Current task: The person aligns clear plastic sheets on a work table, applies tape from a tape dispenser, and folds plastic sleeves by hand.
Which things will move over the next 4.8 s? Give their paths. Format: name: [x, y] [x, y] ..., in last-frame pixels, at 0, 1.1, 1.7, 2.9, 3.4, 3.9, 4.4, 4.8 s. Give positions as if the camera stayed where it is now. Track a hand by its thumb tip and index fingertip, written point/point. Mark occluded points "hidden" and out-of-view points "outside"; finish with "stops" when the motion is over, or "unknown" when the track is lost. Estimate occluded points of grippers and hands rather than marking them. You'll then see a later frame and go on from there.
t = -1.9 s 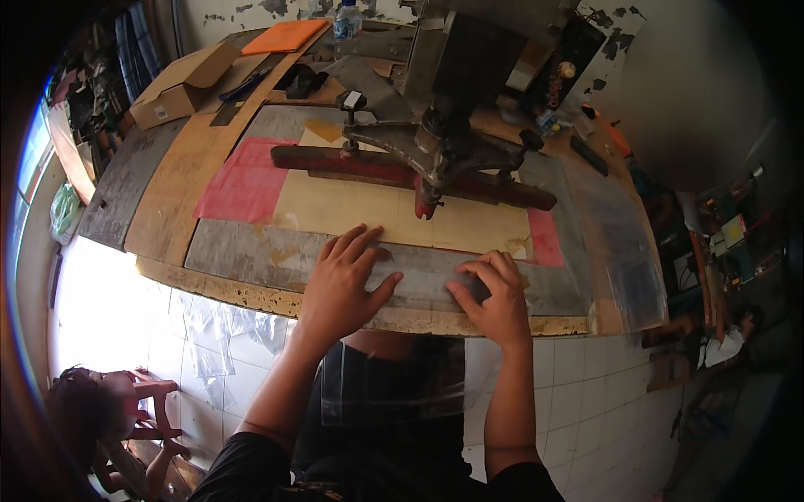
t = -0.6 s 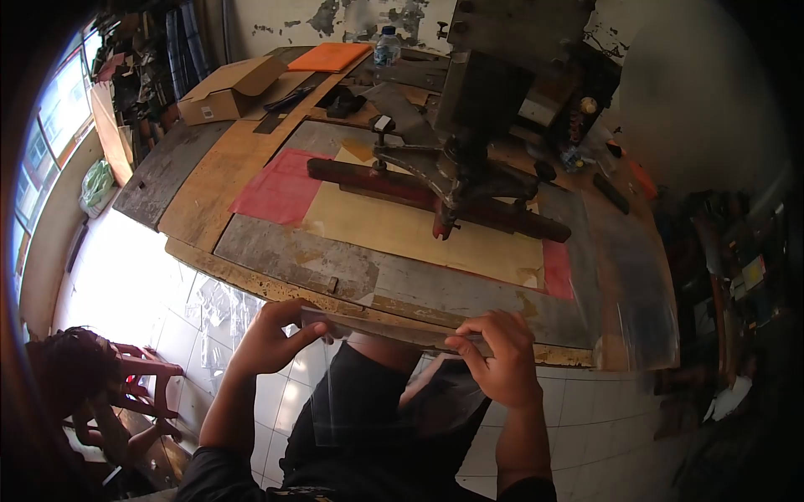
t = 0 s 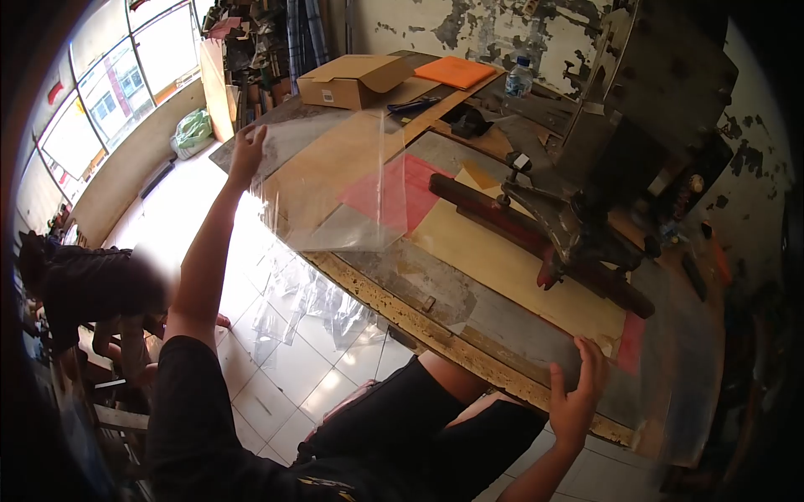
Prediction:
clear plastic sleeve: [320, 179] [336, 193] stops
red tape dispenser: hidden hidden hidden hidden hidden [164, 304] [423, 448] [439, 425]
left hand: [264, 128]/[264, 133] [218, 174]/[211, 170] [220, 436]/[210, 450] [74, 314]/[78, 324] [77, 317]/[80, 316] [156, 329]/[187, 307] [407, 447]/[410, 459] [431, 359]/[444, 404]
right hand: [555, 367]/[577, 341] [551, 374]/[565, 355] [552, 375]/[564, 354] [552, 376]/[564, 358] [550, 373]/[562, 356] [525, 378]/[546, 355] [420, 498]/[441, 463] [443, 464]/[470, 445]

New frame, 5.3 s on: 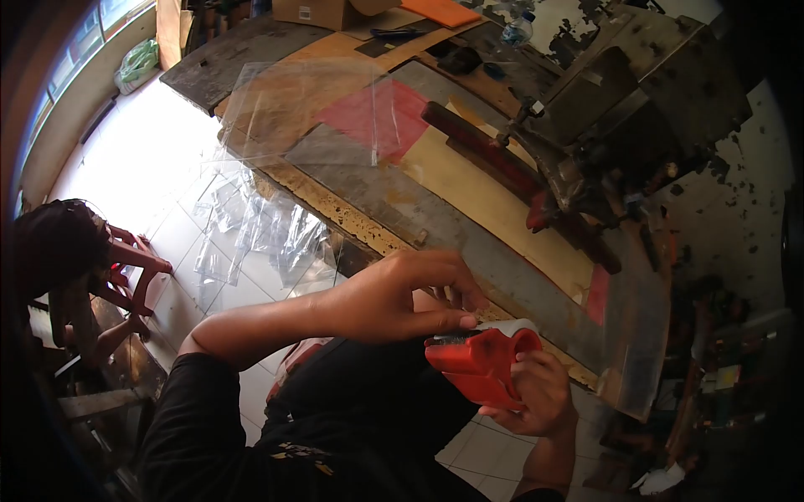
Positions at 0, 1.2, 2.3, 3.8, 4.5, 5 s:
red tape dispenser: [485, 363] [551, 341] [639, 339] [639, 339] [639, 339] [631, 336]
left hand: [467, 327]/[478, 306] [479, 335]/[492, 321] [532, 251]/[520, 245] [496, 235]/[503, 204] [514, 307]/[512, 255] [533, 320]/[532, 262]
right hand: [474, 410]/[506, 385] [538, 373]/[568, 366] [548, 276]/[554, 260] [547, 276]/[563, 266] [506, 339]/[525, 303] [615, 356]/[633, 354]

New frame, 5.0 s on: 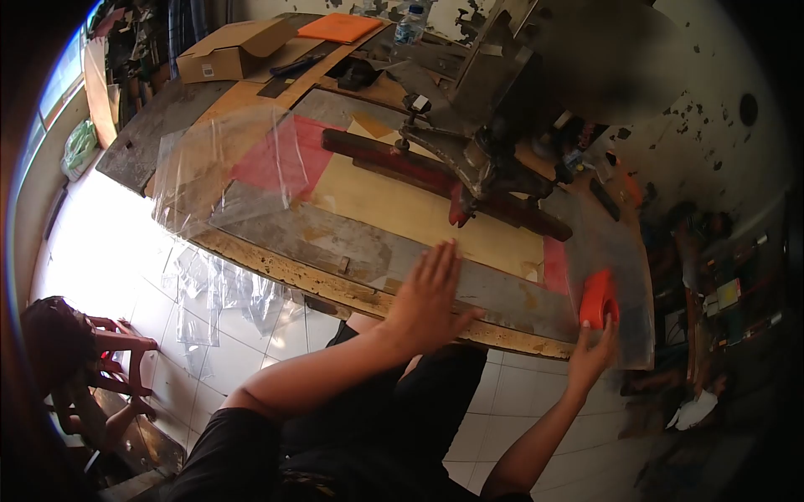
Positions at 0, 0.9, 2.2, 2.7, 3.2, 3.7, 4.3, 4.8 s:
clear plastic sleeve: [227, 168] [227, 168] [231, 164] [179, 199] [399, 336] [437, 329] [433, 334] [430, 346]
red tape dispenser: [598, 300] [343, 322] [122, 154] stops
left hand: [481, 314]/[464, 257] [333, 368]/[342, 333] [260, 214]/[262, 181] [53, 253]/[63, 206] [255, 228]/[314, 226] [403, 260]/[405, 224] [396, 253]/[388, 245] [412, 258]/[405, 261]
right hand: [590, 321]/[611, 314] [354, 378]/[362, 344] [472, 341]/[488, 319] [450, 353]/[481, 313] [577, 369]/[583, 275] [527, 290]/[534, 271] [522, 295]/[525, 289] [516, 305]/[521, 294]

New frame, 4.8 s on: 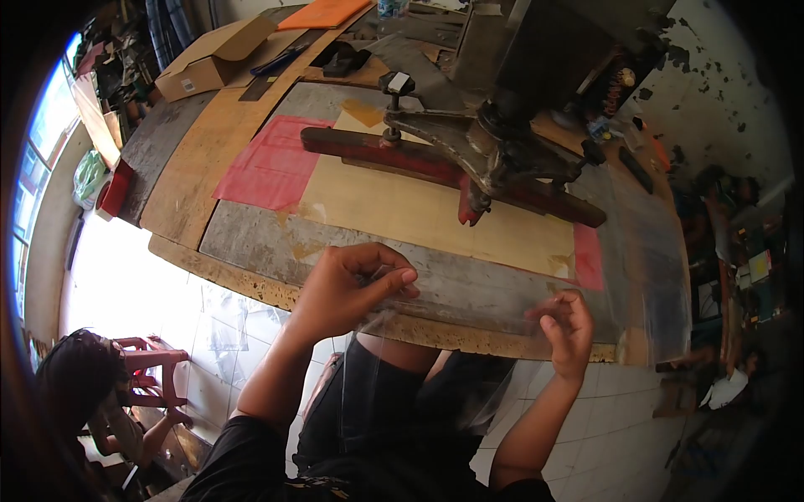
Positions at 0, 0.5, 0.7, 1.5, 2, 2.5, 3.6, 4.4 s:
clear plastic sleeve: [446, 361] [437, 377] [452, 371] [452, 362] [450, 344] [443, 348] stops
left hand: [411, 276]/[406, 278] [403, 267]/[398, 263] [397, 262]/[398, 254] [396, 263]/[397, 244] [409, 289]/[397, 260] [399, 285]/[393, 260] [403, 329]/[401, 276] [408, 328]/[398, 253]
right hand: [542, 316]/[548, 301] [545, 304]/[541, 309] [549, 302]/[544, 306] [554, 296]/[548, 295] [577, 291]/[568, 294] [574, 289]/[565, 294] stops

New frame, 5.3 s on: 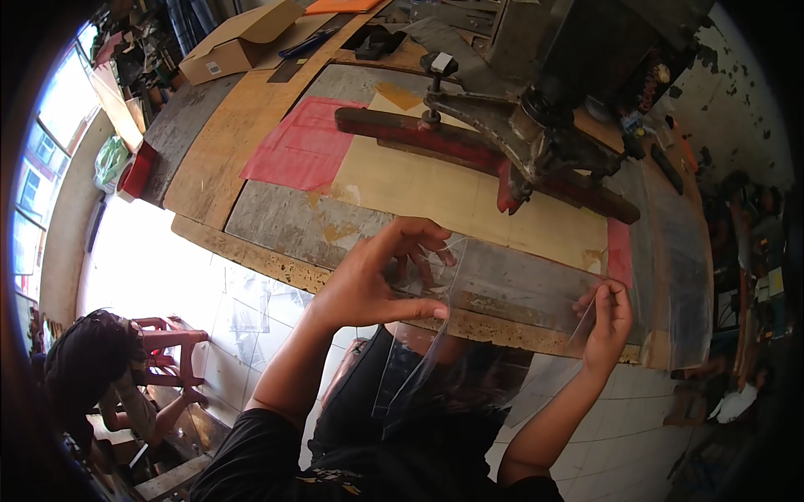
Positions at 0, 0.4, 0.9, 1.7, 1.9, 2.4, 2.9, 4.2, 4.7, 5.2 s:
clear plastic sleeve: [487, 339] [489, 337] [484, 337] [480, 333] [477, 333] [468, 318] [486, 319] [482, 341] [472, 356] [472, 361]
left hand: [444, 317]/[437, 232] [446, 316]/[438, 233] [441, 325]/[432, 250] [429, 271]/[428, 261] [425, 265]/[428, 256] [404, 238]/[415, 230] [405, 230]/[410, 221] [433, 252]/[426, 239] [433, 259]/[426, 259] [437, 266]/[429, 264]
right hand: [604, 285]/[595, 289] [605, 285]/[595, 288] [605, 285]/[596, 288] [607, 286]/[597, 289] [607, 287]/[597, 290] [594, 300]/[594, 276] [585, 298]/[590, 276] [586, 297]/[586, 288] [578, 303]/[574, 309] [576, 304]/[575, 306]

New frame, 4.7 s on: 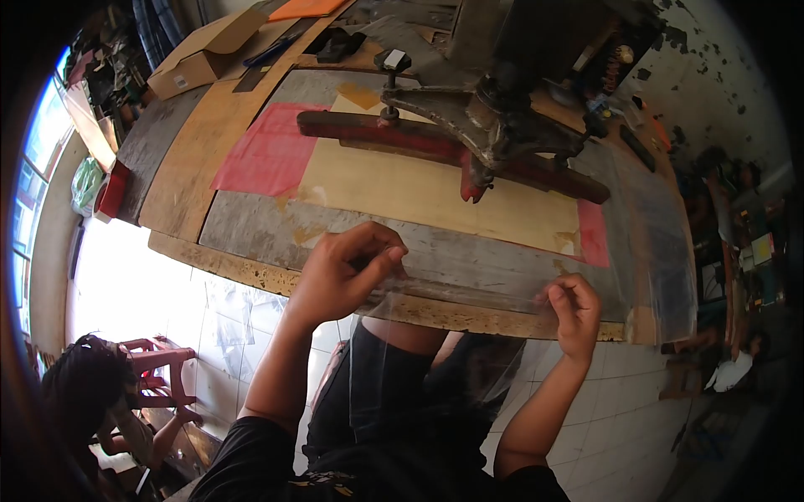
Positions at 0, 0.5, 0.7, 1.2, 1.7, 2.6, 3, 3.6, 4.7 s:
clear plastic sleeve: [448, 345] [449, 351] [450, 354] [454, 350] [454, 353] [431, 365] [451, 363] [455, 347] [454, 317]
left hand: [399, 252]/[393, 252] [404, 258]/[396, 257] [404, 258]/[398, 256] [400, 259]/[395, 257] [403, 264]/[395, 262] [405, 270]/[396, 272] [406, 263]/[397, 269] [395, 247]/[393, 249] [385, 249]/[387, 205]
right hand: [552, 285]/[549, 291] [550, 286]/[550, 288] [550, 287]/[548, 291] [548, 284]/[542, 282] [549, 287]/[544, 286] [437, 278]/[449, 275] [549, 298]/[554, 297] [550, 300]/[557, 280] [574, 279]/[574, 274]

